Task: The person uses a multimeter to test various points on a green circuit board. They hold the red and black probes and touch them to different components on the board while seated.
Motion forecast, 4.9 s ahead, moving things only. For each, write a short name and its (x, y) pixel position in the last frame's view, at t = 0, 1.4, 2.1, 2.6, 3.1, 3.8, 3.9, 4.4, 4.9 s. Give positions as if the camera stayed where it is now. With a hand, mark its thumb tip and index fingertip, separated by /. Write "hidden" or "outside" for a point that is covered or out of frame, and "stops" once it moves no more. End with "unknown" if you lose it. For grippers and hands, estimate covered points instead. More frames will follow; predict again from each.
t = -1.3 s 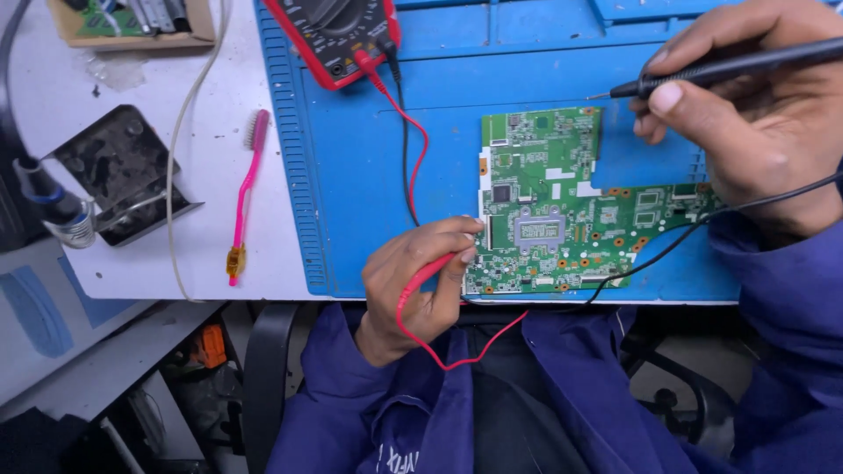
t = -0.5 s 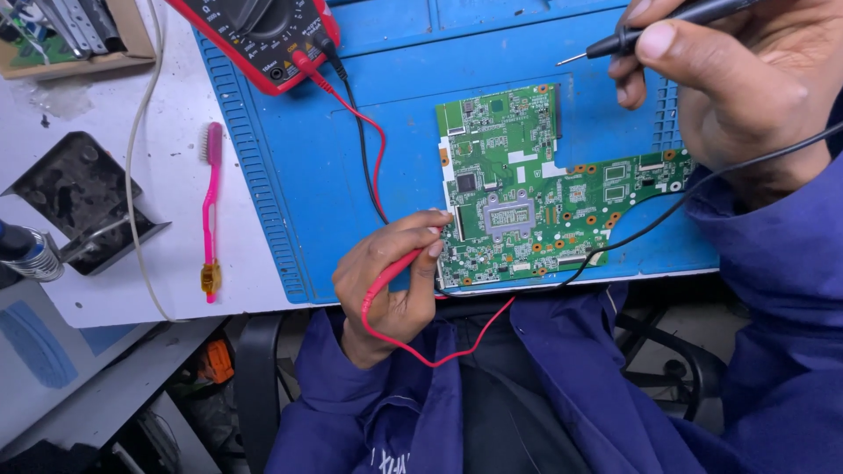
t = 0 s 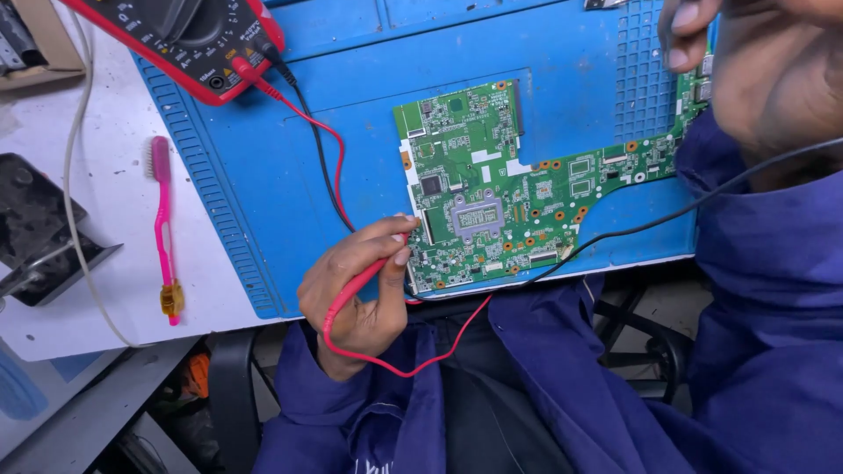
black multimeter probe: hidden (563, 107) (546, 128) (547, 130) (543, 129) (550, 122) stops
left hand: (401, 244)/(398, 245) (390, 245)/(388, 239) stops
right hand: (739, 2)/(688, 8) (497, 139)/(493, 94) (482, 155)/(479, 117) (490, 160)/(479, 117) (490, 162)/(476, 119) (491, 151)/(482, 108) (492, 147)/(486, 102) (498, 150)/(486, 104) (503, 154)/(485, 103)

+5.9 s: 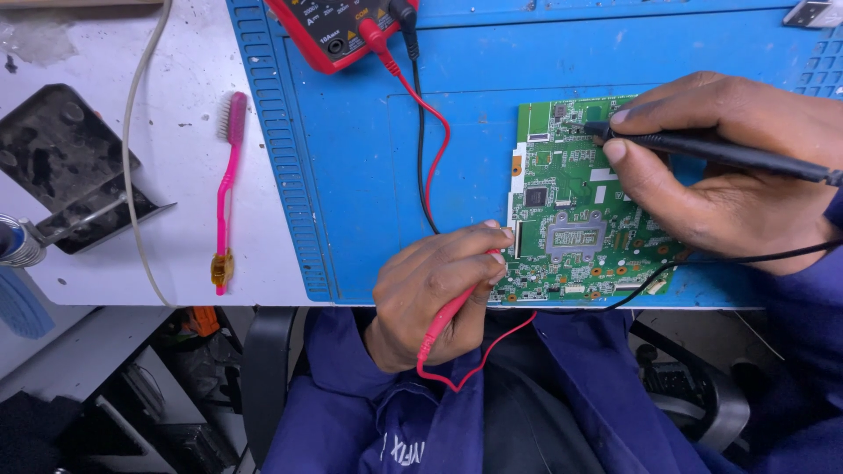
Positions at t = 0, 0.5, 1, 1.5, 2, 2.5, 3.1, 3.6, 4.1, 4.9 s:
black multimeter probe: (705, 149) (726, 132) (721, 133) (723, 136) (725, 134) (722, 134) (722, 135) (720, 135) (724, 136) (707, 150)
right hand: (619, 169)/(623, 117) (626, 142)/(644, 95) (618, 134)/(640, 96) (624, 148)/(638, 96) (625, 147)/(638, 96) (618, 138)/(638, 97) (618, 137)/(636, 96) (620, 138)/(638, 98) (621, 143)/(640, 99) (619, 168)/(624, 112)

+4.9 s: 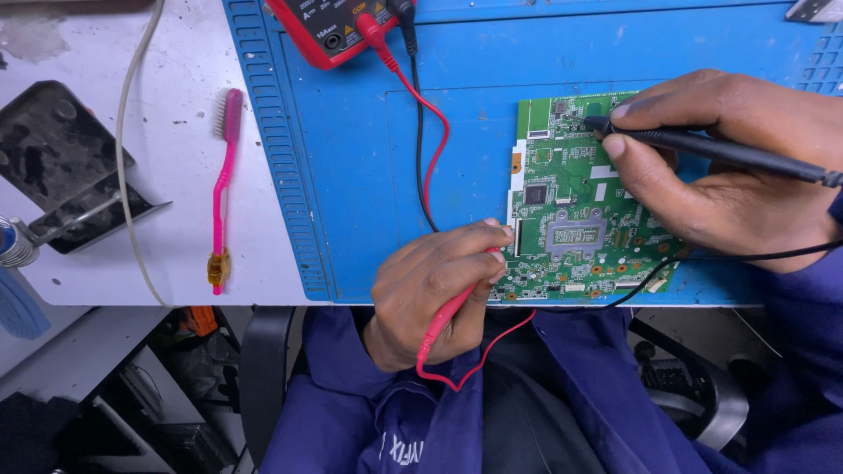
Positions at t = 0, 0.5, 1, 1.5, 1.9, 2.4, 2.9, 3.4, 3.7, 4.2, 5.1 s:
left hand: (496, 264)/(497, 262) (497, 263)/(498, 262) (497, 262)/(497, 263) (494, 264)/(496, 262) (500, 269)/(503, 263) (516, 277)/(515, 274) (516, 277)/(515, 274) (512, 276)/(512, 272) stops
right hand: (617, 165)/(621, 108) (624, 175)/(623, 114) (629, 172)/(629, 113) (617, 143)/(637, 101) (615, 149)/(626, 104) (620, 155)/(613, 128) (620, 157)/(614, 128) (623, 156)/(625, 116) (620, 159)/(623, 113) (619, 158)/(624, 114) (628, 171)/(631, 114)

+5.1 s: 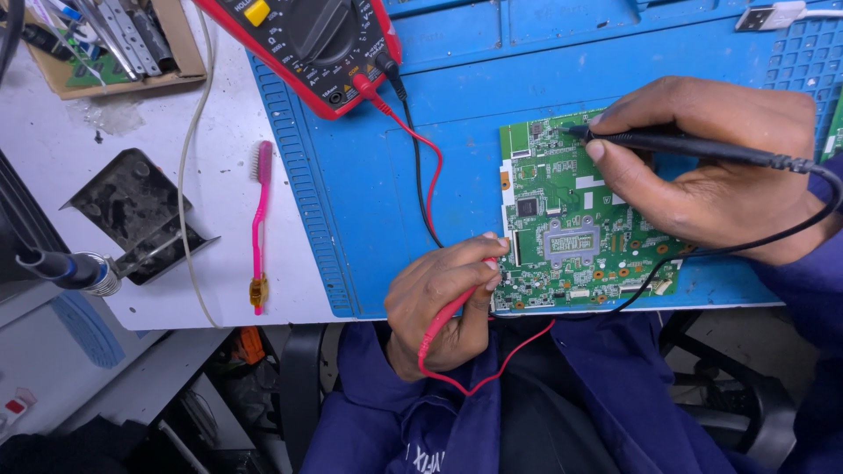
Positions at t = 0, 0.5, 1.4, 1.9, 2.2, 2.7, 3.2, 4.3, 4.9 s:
right hand: (608, 176)/(603, 125) (608, 187)/(603, 133) (596, 181)/(591, 129) (593, 180)/(589, 128) (598, 186)/(588, 133) (605, 184)/(601, 124) (600, 173)/(598, 129) (610, 181)/(606, 124) (611, 180)/(607, 125)

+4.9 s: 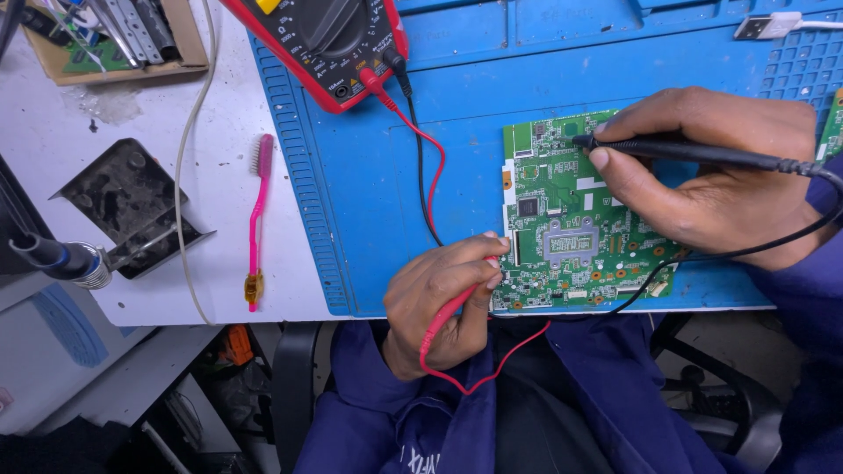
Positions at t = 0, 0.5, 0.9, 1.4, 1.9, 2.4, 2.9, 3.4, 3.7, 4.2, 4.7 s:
black multimeter probe: (681, 151) (671, 151) (672, 152) (670, 152) (662, 160) stops
right hand: (612, 180)/(609, 125) (608, 180)/(602, 132) (606, 180)/(601, 133) (606, 180)/(601, 133) (589, 181)/(587, 143) (591, 176)/(587, 138) (590, 177)/(584, 141) (595, 183)/(587, 141) stops

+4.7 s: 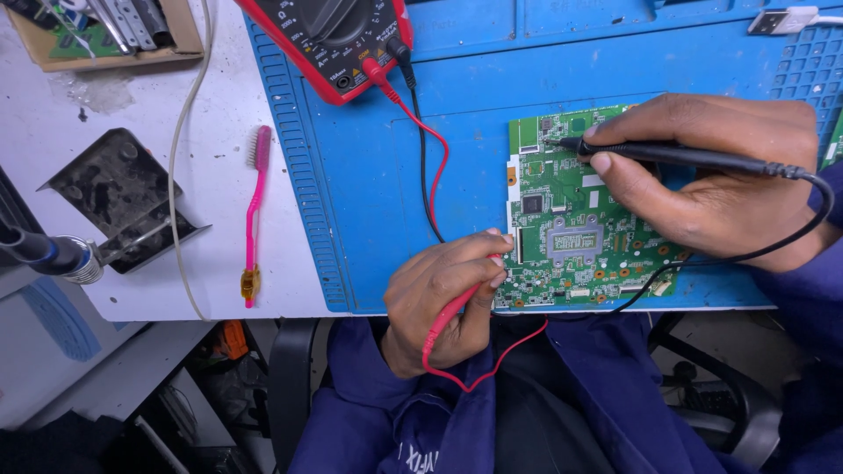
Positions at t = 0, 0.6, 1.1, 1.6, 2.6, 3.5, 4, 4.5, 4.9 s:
black multimeter probe: (666, 153) (666, 154) (734, 125) outside (786, 294) (760, 280) (776, 269) (802, 216) (779, 197)
right hand: (607, 180)/(598, 135) (611, 185)/(600, 138) (666, 130)/(658, 98) (777, 58)/(801, 9) (750, 269)/(758, 238) (722, 257)/(738, 211) (726, 252)/(764, 212) (715, 192)/(752, 181) (690, 173)/(711, 165)

